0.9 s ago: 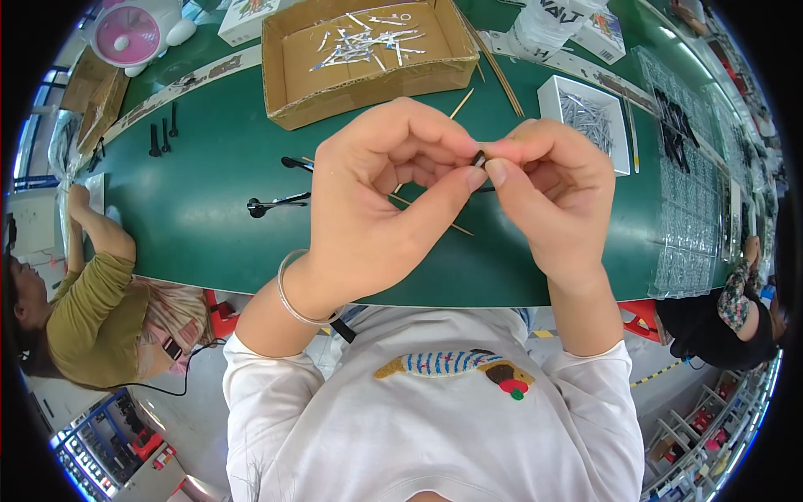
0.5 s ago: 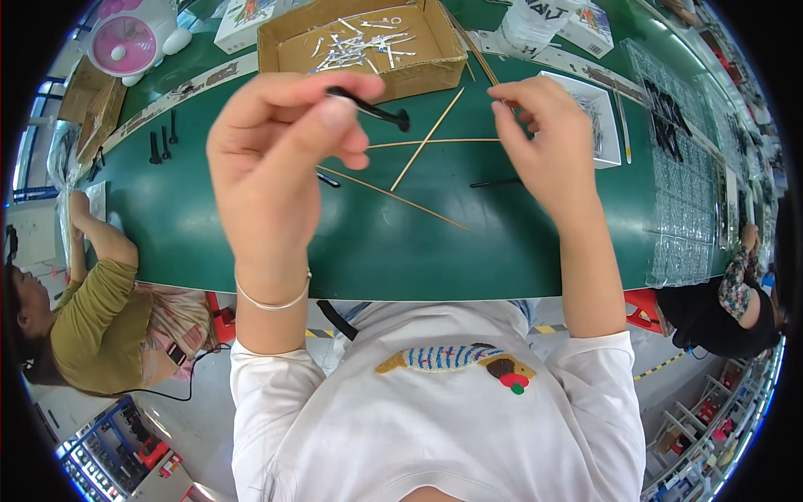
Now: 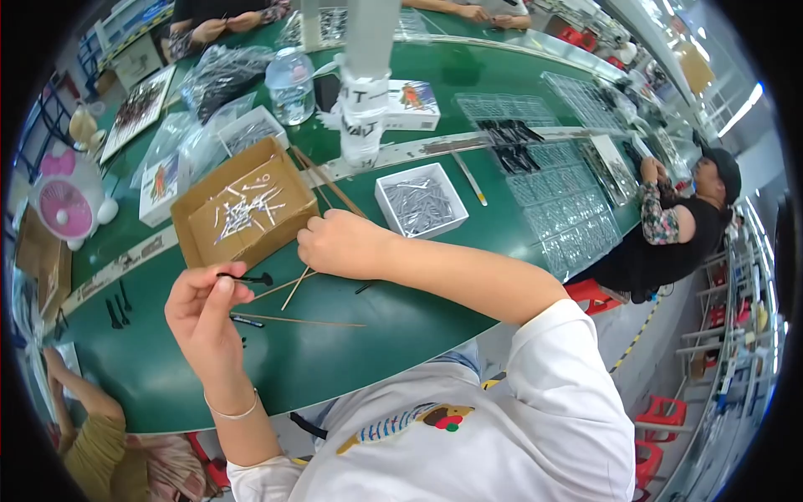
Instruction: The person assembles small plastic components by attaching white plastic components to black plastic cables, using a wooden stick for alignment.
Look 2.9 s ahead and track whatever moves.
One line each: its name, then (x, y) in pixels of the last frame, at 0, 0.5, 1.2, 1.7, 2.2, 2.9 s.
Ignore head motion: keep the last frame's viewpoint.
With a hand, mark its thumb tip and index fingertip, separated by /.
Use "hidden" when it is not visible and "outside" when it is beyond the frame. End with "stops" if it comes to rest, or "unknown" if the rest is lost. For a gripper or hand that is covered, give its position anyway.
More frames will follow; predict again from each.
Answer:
small black plastic component: (247, 279) (260, 271) (305, 276) (320, 283) (331, 280) (340, 286)
thin wooden stick: (302, 276) (378, 189) (394, 205) (418, 228) (352, 264) (342, 299)
left hand: (221, 279)/(218, 270) (234, 268)/(233, 261) (291, 267)/(290, 263) (322, 286)/(320, 277) (323, 287)/(323, 276) (324, 294)/(325, 280)
right hand: (326, 254)/(326, 251) (368, 225)/(369, 217) (356, 242)/(353, 235) (369, 267)/(359, 257) (376, 263)/(365, 251) (369, 291)/(367, 275)

